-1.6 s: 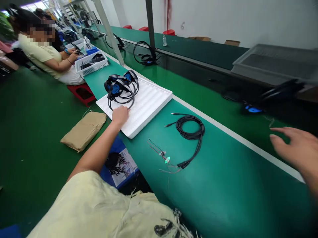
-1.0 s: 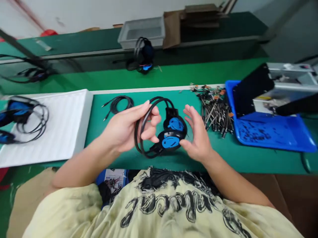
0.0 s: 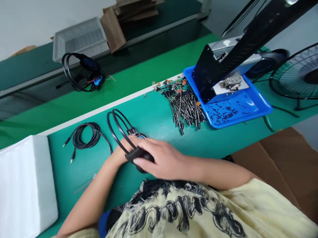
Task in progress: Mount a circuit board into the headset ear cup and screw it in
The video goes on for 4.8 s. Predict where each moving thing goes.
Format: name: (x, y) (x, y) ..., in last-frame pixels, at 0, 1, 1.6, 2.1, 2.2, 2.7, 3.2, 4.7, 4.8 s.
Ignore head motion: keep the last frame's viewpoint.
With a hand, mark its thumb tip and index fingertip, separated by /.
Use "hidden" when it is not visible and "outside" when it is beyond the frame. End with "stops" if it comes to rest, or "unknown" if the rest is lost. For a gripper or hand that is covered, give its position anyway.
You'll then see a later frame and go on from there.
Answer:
black and blue headset: (130, 142) (147, 154) (148, 152) (146, 151) (147, 151) (149, 153) (149, 154) (148, 152) (147, 152)
microphone boom with circuit board: hidden (207, 119) (150, 125) (145, 128) (144, 127) (146, 130) (148, 127) stops
left hand: (145, 148)/(147, 145) (150, 155)/(153, 153) (155, 140)/(160, 142) (153, 139)/(159, 142) (153, 140)/(159, 142) (152, 150)/(154, 147) (149, 155)/(149, 153) (161, 151)/(161, 145) (161, 152)/(162, 145)
right hand: (138, 158)/(133, 147) (200, 104)/(200, 111) (151, 124)/(148, 128) (165, 147)/(164, 146) (163, 147)/(162, 146) (164, 148)/(164, 148) (164, 151)/(163, 150) (166, 154)/(161, 147) (164, 150)/(162, 145)

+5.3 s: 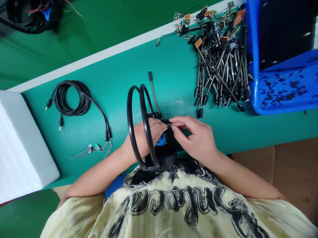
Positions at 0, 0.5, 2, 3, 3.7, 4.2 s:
black and blue headset: (151, 132) (150, 132) (148, 133) (157, 119) (156, 119) (152, 120)
microphone boom with circuit board: (155, 97) (154, 95) (157, 96) (164, 83) stops
left hand: (165, 131)/(168, 127) (168, 132)/(169, 127) (167, 140)/(170, 138) (179, 128)/(181, 127) (178, 127)/(181, 127) (174, 125)/(179, 125)
right hand: (176, 127)/(170, 121) (174, 127)/(172, 123) (181, 148)/(171, 141) (222, 124)/(220, 114) (218, 126)/(214, 119) unknown

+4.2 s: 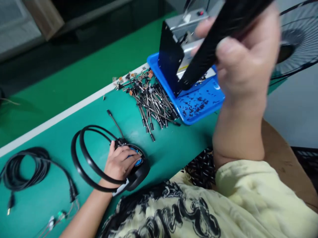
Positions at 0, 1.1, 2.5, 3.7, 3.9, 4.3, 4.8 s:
black and blue headset: (114, 162) (120, 157) (124, 155) (125, 158) (125, 158) (119, 161) (125, 161)
microphone boom with circuit board: (117, 126) (117, 128) (116, 128) (160, 142) (168, 145) (170, 149) (172, 155)
black electric screwdriver: (224, 33) (172, 101) (155, 118) (189, 92) (196, 86) stops
right hand: (218, 33)/outside (152, 143)/(140, 117) (131, 167)/(127, 135) (144, 154)/(141, 153) (158, 159)/(148, 156) (156, 163)/(145, 156) (157, 160)/(141, 159)

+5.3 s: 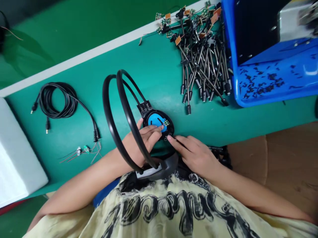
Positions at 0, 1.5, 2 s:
black and blue headset: (142, 129) (135, 133) (129, 130)
microphone boom with circuit board: (209, 147) (202, 144) (203, 140)
left hand: (158, 154)/(162, 137) (159, 148)/(166, 141) (163, 142)/(166, 131)
right hand: (182, 149)/(169, 138) (174, 147)/(170, 136) (177, 146)/(171, 133)

